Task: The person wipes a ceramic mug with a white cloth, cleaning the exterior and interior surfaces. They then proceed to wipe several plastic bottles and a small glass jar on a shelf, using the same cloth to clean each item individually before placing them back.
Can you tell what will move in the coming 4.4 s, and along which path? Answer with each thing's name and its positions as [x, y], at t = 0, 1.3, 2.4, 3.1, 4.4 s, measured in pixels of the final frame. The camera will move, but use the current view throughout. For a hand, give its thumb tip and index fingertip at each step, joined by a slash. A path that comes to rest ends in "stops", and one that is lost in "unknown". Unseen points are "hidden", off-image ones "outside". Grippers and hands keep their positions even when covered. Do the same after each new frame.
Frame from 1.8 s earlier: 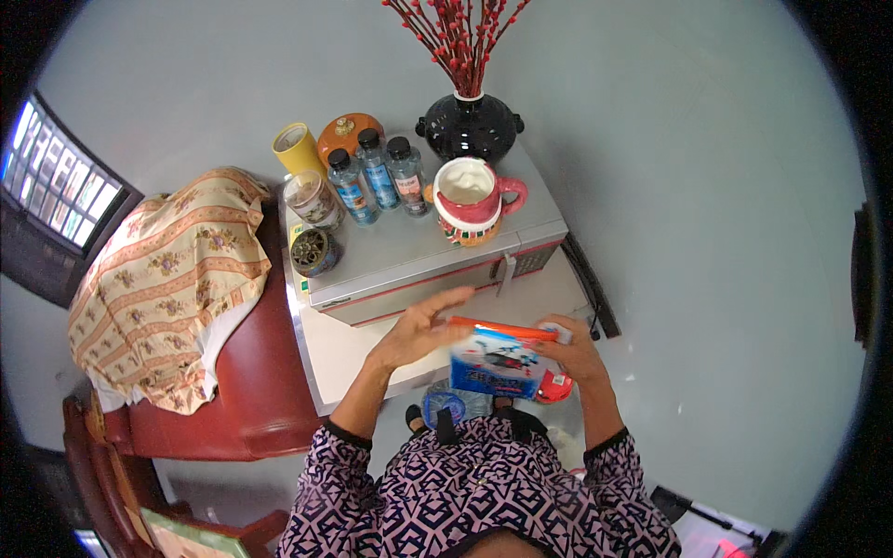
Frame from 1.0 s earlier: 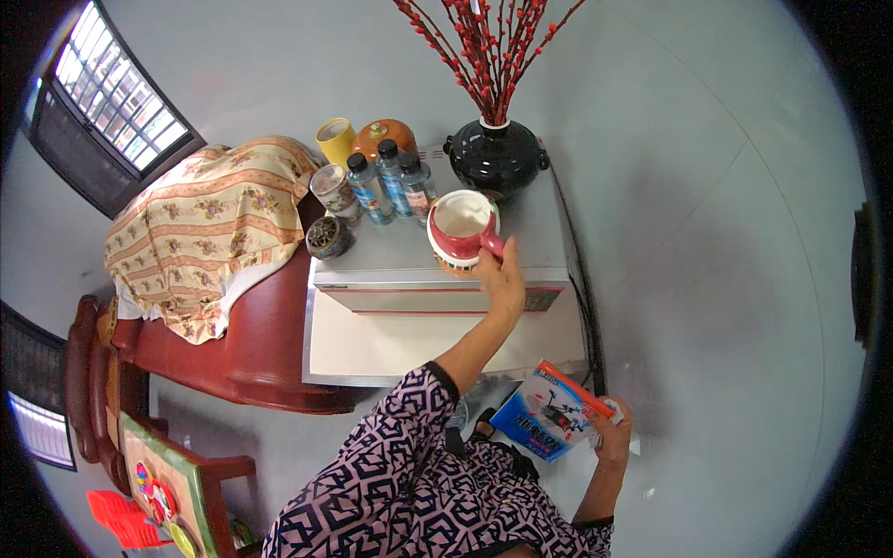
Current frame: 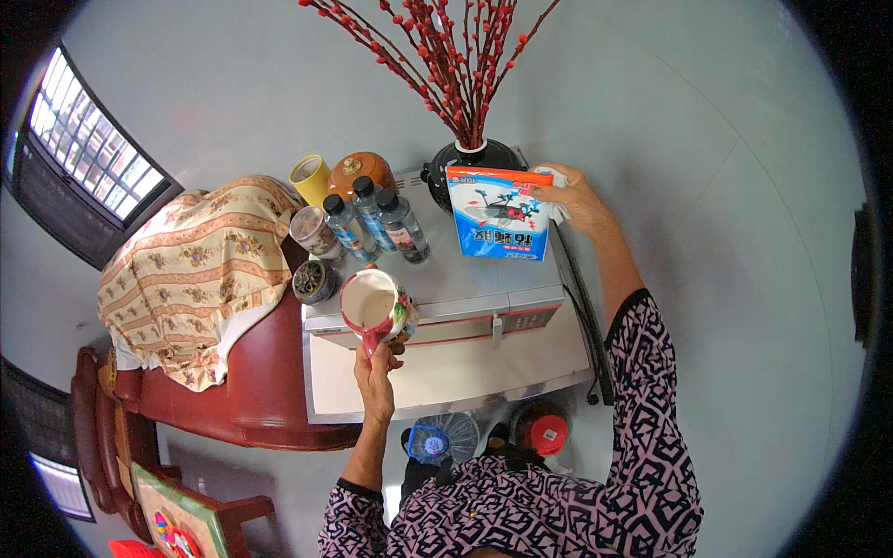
ceramic teddy bear mug: [377, 308] [379, 307] [341, 389] [337, 364] [371, 399]
white cloth: [553, 186] [437, 289] [422, 280] [338, 383] [422, 370]
left hand: [380, 341]/[388, 344] [373, 340]/[387, 352] [335, 418]/[340, 421] [331, 392]/[342, 399] [333, 407]/[334, 430]
right hand: [530, 192]/[524, 175] [435, 299]/[430, 287] [423, 291]/[418, 278] [348, 395]/[333, 373] [423, 357]/[420, 346]

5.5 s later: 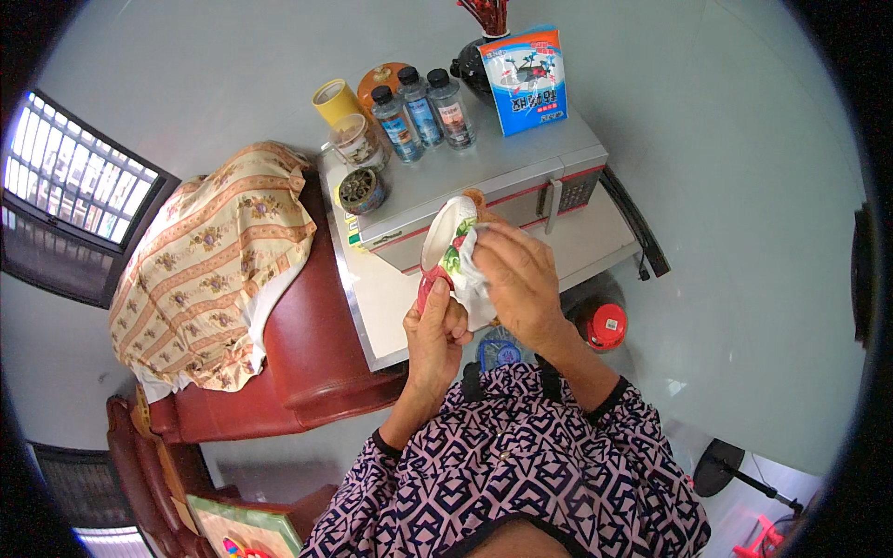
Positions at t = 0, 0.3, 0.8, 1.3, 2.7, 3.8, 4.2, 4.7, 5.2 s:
ceramic teddy bear mug: [452, 246] [481, 261] [469, 241] [468, 265] [468, 264] [507, 276] [519, 261] [503, 277] [511, 300]
white cloth: [470, 276] [512, 221] [443, 274] [514, 241] [516, 233] [559, 246] [578, 247] [553, 262] [512, 237]
left hand: [437, 281]/[452, 291] [449, 292]/[457, 314] [468, 299]/[470, 296] [461, 308]/[459, 299] [437, 302]/[438, 314] [473, 316]/[471, 298] [484, 307]/[443, 257] [533, 325]/[513, 279] [526, 344]/[517, 312]
right hand: [493, 276]/[483, 245] [508, 213]/[497, 188] [466, 304]/[445, 283] [531, 263]/[519, 236] [502, 223]/[498, 210] [556, 252]/[531, 237] [578, 252]/[555, 231] [546, 268]/[547, 240] [518, 235]/[501, 209]

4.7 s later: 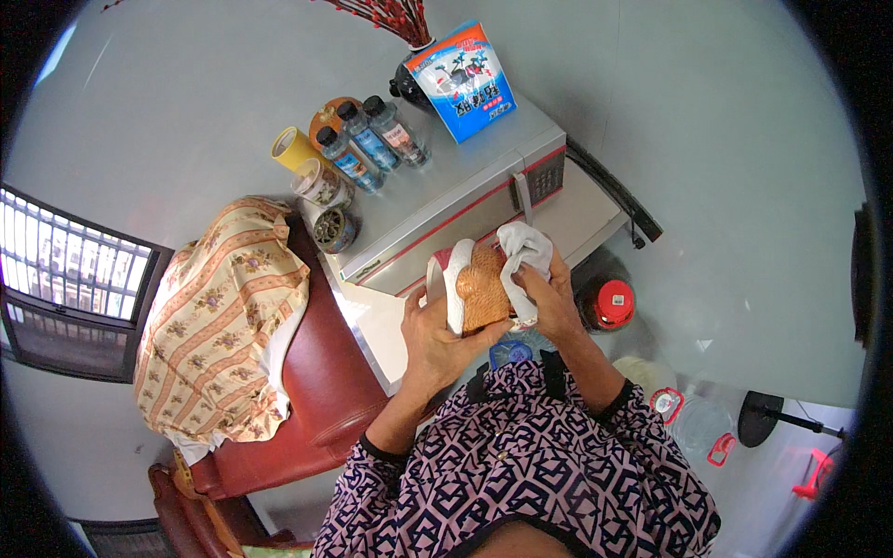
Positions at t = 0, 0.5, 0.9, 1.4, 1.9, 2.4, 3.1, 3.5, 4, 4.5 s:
ceramic teddy bear mug: [474, 286] [485, 307] [465, 302] [509, 329] [473, 313] [495, 319] [468, 307] [456, 301] [435, 277] [449, 285]
white cloth: [523, 259] [475, 244] [487, 284] [467, 283] [474, 325] [474, 270] [486, 249] [476, 239] [492, 274] [511, 249]
left hand: [512, 327]/[483, 286] [509, 348]/[494, 318] [503, 336]/[491, 306] [528, 371]/[526, 336] [514, 349]/[506, 332] [513, 360]/[508, 330] [501, 347]/[490, 320] [487, 331]/[472, 306] [461, 299]/[439, 281] [463, 305]/[450, 285]
right hand: [517, 267]/[513, 238] [480, 242]/[459, 220] [511, 315]/[493, 288] [487, 273]/[460, 269] [501, 329]/[480, 326] [477, 260]/[483, 260] [504, 253]/[499, 239] [497, 246]/[486, 247] [503, 304]/[511, 281] [501, 262]/[509, 261]

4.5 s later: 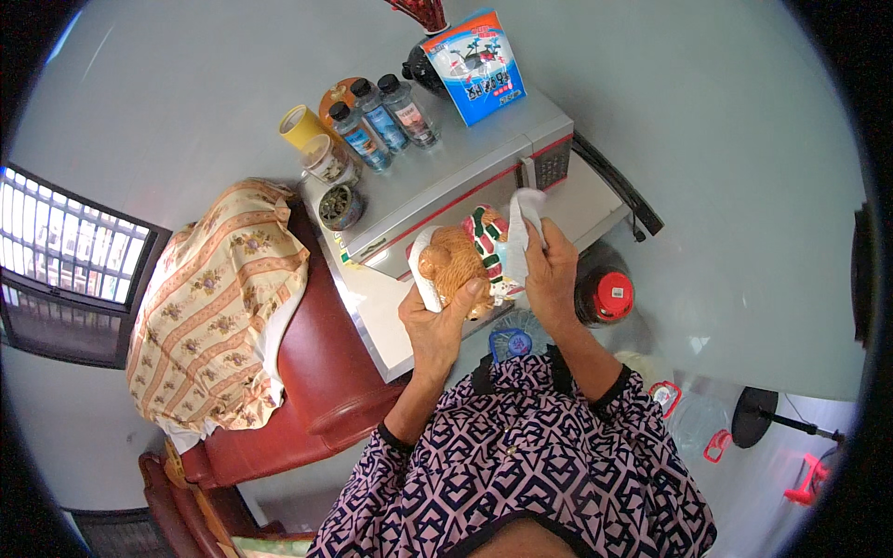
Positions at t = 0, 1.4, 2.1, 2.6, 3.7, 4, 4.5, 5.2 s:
ceramic teddy bear mug: [459, 262] [487, 292] [509, 299] [502, 287] [464, 277] [460, 277] [460, 292] [460, 286]
white cloth: [522, 229] [477, 251] [519, 237] [542, 249] [462, 230] [470, 264] [444, 241] [483, 268]
left hand: [474, 282]/[460, 263] [517, 328]/[509, 305] [523, 344]/[519, 320] [512, 325]/[498, 288] [503, 315]/[475, 294] [496, 320]/[472, 296] [504, 322]/[477, 313] [503, 322]/[472, 314]
right hand: [512, 242]/[519, 241] [517, 269]/[501, 255] [540, 239]/[518, 248] [543, 257]/[523, 249] [498, 259]/[480, 239] [488, 316]/[471, 288] [471, 259]/[453, 247] [507, 270]/[494, 246]

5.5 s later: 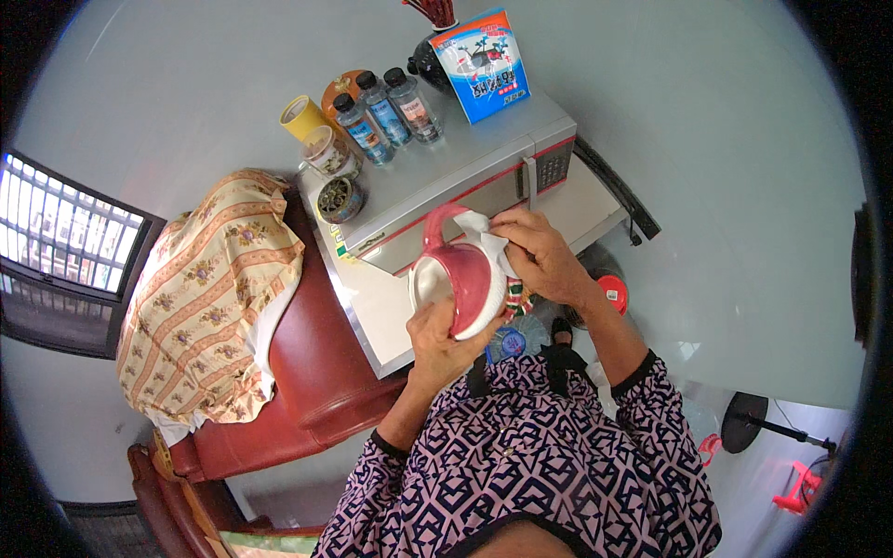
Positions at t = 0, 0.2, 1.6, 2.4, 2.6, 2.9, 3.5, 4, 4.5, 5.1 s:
ceramic teddy bear mug: [466, 280] [450, 277] [445, 270] [489, 297] [488, 299] [500, 312] [484, 301] [479, 304] [487, 290] [464, 262]
white cloth: [488, 240] [490, 254] [485, 267] [485, 223] [514, 247] [493, 231] [527, 241] [525, 280] [544, 238] [503, 276]
left hand: [501, 318]/[472, 300] [489, 308]/[461, 291] [478, 297]/[456, 277] [509, 346]/[485, 323] [509, 349]/[486, 328] [510, 367]/[494, 342] [502, 351]/[490, 325] [498, 353]/[484, 327] [475, 327]/[453, 280] [452, 277]/[468, 286]
right hand: [512, 249]/[496, 234] [510, 275]/[497, 251] [501, 289]/[491, 261] [500, 235]/[483, 212] [521, 253]/[512, 240] [510, 251]/[499, 224] [532, 254]/[527, 239] [544, 289]/[536, 269] [520, 257]/[518, 249] [477, 303]/[484, 301]

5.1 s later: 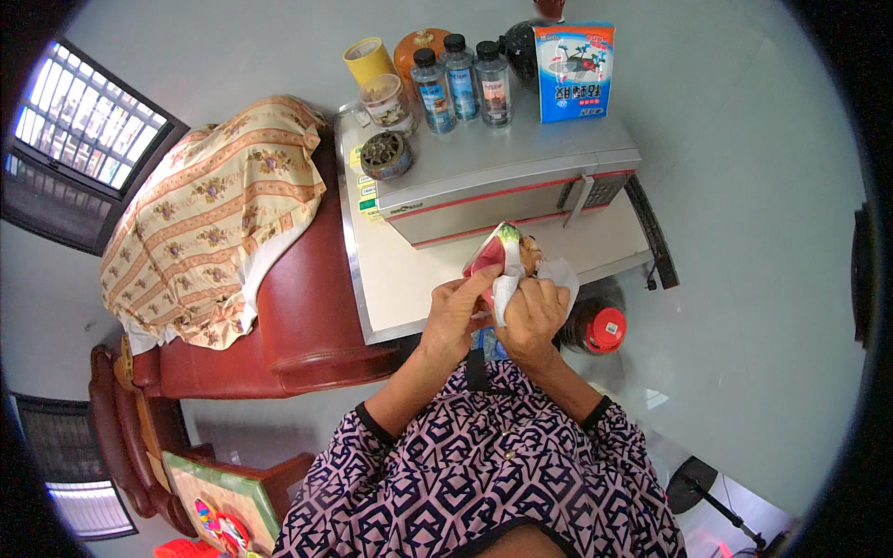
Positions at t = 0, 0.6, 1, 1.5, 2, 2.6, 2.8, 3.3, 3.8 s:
ceramic teddy bear mug: [504, 258] [459, 232] [485, 250] [477, 257] [468, 249] [501, 262] [506, 263] [488, 252] [513, 269]
white cloth: [537, 283] [483, 227] [503, 298] [502, 207] [491, 259] [519, 189] [531, 190] [525, 254] hidden
left hand: [489, 270]/[499, 283] [444, 249]/[467, 258] [458, 262]/[459, 274] [461, 269]/[465, 275] [456, 271]/[461, 271] [475, 293]/[479, 288] [469, 282]/[472, 282] [454, 265]/[455, 281] [461, 273]/[465, 284]
right hand: [503, 302]/[512, 303] [499, 260]/[497, 223] [529, 292]/[531, 274] [520, 243]/[520, 216] [511, 293]/[506, 267] [546, 204]/[533, 193] [549, 222]/[542, 200] [545, 286]/[548, 262] [546, 237]/[544, 249]

